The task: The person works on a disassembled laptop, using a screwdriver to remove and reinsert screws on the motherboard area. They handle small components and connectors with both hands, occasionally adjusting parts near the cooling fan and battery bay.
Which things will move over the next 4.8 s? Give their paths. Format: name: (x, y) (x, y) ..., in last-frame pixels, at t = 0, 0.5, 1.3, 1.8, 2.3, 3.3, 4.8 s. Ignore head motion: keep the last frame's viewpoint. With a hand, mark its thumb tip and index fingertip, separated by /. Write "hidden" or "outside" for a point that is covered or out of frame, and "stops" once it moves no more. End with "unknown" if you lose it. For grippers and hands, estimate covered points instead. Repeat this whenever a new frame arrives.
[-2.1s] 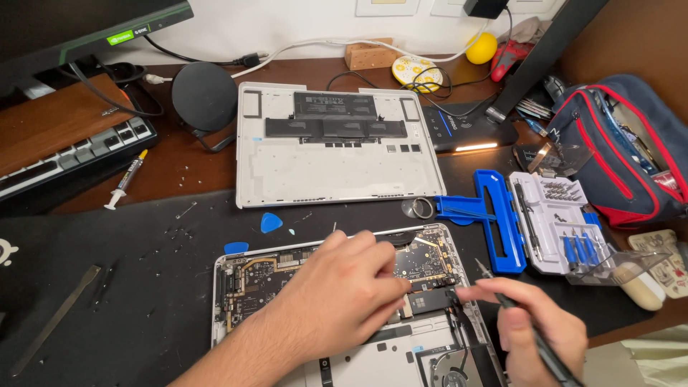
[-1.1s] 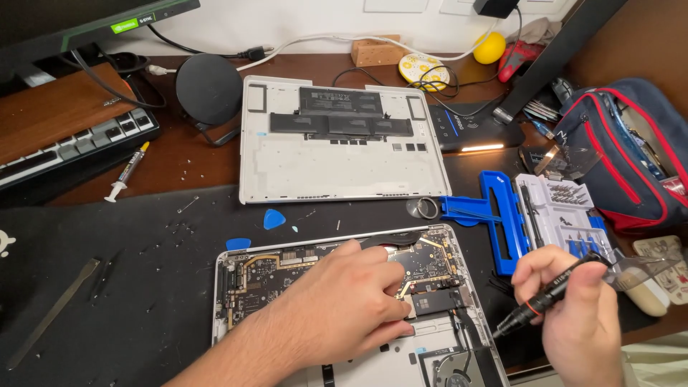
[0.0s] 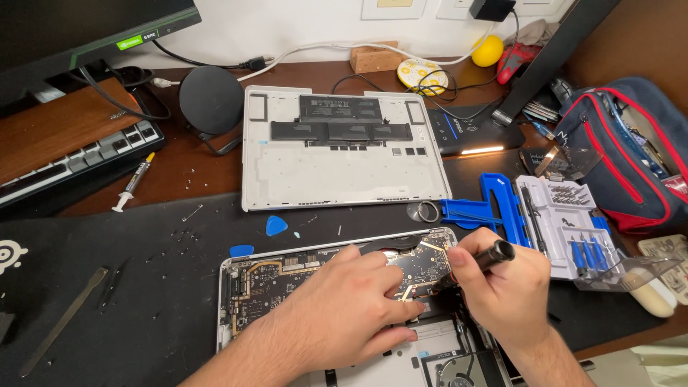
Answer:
black precision screwdriver: (469, 268) (460, 271) (451, 293) (459, 286) (466, 279) (501, 273) (524, 281)
left hand: (414, 339)/(416, 313) (415, 343)/(410, 316) (420, 297)/(417, 282) (427, 291)/(430, 284) (428, 291)/(420, 289) (433, 288)/(416, 288) (437, 302)/(422, 307)
right hand: (457, 251)/(462, 270) (438, 249)/(458, 271) (448, 275)/(464, 270) (443, 280)/(482, 281) (451, 281)/(473, 273) (500, 278)/(492, 259) (546, 265)/(541, 265)

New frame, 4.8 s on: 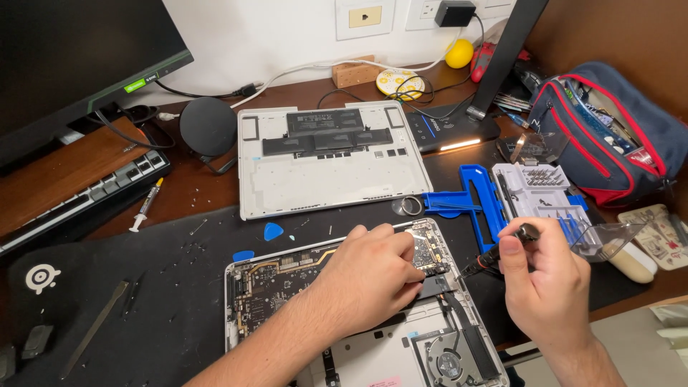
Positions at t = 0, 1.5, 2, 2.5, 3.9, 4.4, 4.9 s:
black precision screwdriver: (492, 256) (475, 272) (482, 259) (483, 268) (471, 269) (454, 258) (454, 258)
left hand: (419, 284)/(407, 290) (421, 286)/(413, 292) (421, 288)/(414, 290) (418, 287)/(416, 290) (406, 279)/(400, 285) (400, 278)/(397, 291) (416, 286)/(405, 295)
right hand: (507, 238)/(508, 240) (483, 259)/(471, 248) (476, 267)/(476, 247) (483, 247)/(480, 235) (474, 275)/(482, 273) (461, 291)/(459, 291) (465, 293)/(455, 286)

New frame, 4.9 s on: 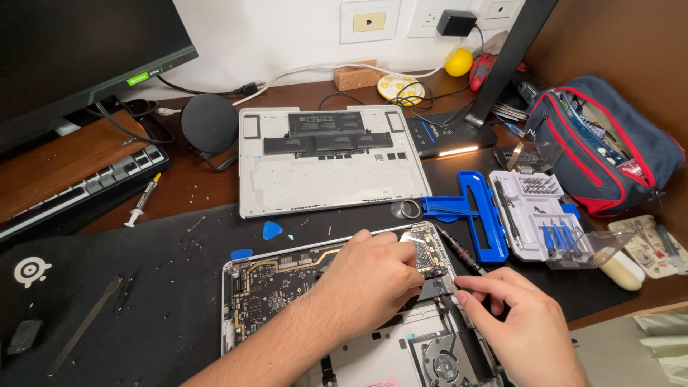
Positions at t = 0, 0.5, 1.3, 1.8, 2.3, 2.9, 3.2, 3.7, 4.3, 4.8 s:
left hand: (416, 286)/(405, 295) (399, 277)/(392, 288) (402, 266)/(400, 282) (402, 267)/(401, 284) (405, 268)/(402, 284) stops
right hand: (463, 295)/(453, 288) (461, 296)/(452, 289) (474, 287)/(466, 283) (454, 304)/(458, 311) (460, 303)/(469, 315) (471, 281)/(465, 269) (463, 276)/(456, 276) (459, 270)/(456, 278) (461, 275)/(459, 282) (463, 279)/(458, 274)

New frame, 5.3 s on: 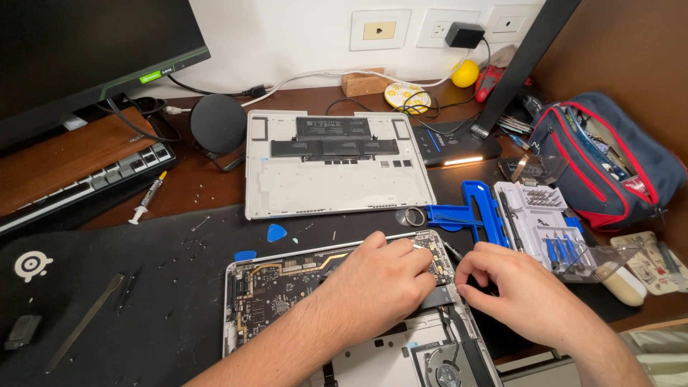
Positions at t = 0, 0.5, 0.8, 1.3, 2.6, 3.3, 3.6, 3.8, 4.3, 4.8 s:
left hand: (406, 278)/(404, 295) (408, 281)/(407, 296) (407, 280)/(406, 294) (406, 278)/(406, 290) (404, 297)/(405, 311) stops
right hand: (463, 288)/(465, 293) (465, 280)/(470, 285) (462, 278)/(462, 283) (443, 271)/(448, 276) (447, 313)/(438, 284) (451, 304)/(438, 287) (447, 312)/(436, 286) (445, 315)/(435, 284) (449, 314)/(437, 287) (456, 310)/(439, 281)

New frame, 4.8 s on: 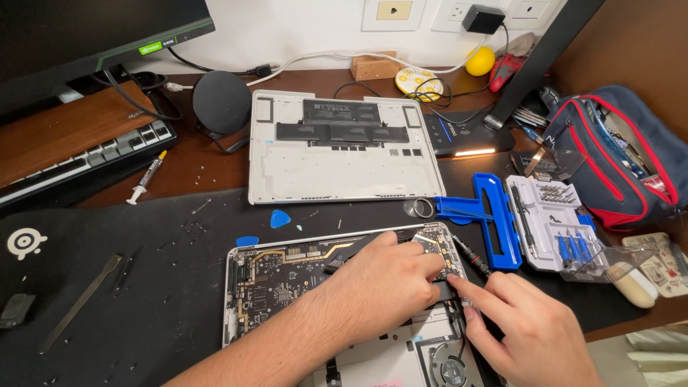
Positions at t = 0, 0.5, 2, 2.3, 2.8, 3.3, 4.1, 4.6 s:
right hand: (469, 305)/(453, 275) (462, 309)/(449, 278) (464, 274)/(454, 272) (454, 282)/(454, 276) (451, 280)/(454, 278) (450, 279)/(449, 280) (451, 279)/(448, 276) (455, 290)/(446, 275)

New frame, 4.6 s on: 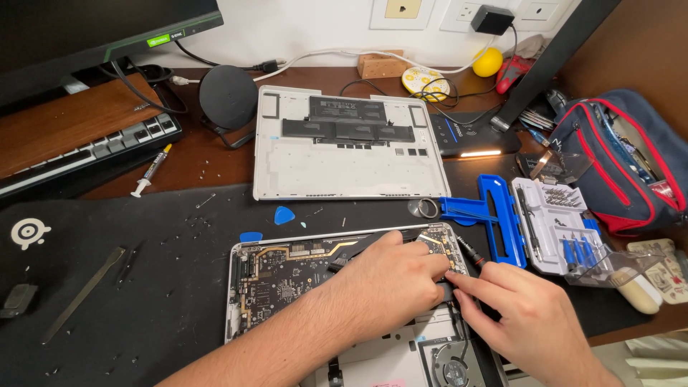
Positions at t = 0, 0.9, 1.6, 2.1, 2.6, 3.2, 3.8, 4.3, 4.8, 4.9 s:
right hand: (460, 291)/(452, 276) (473, 299)/(448, 277) (480, 296)/(453, 274) (471, 297)/(447, 275) (468, 304)/(447, 275) (470, 299)/(446, 273) (474, 301)/(450, 271) (478, 289)/(450, 270) (470, 290)/(448, 270) (472, 287)/(450, 269)

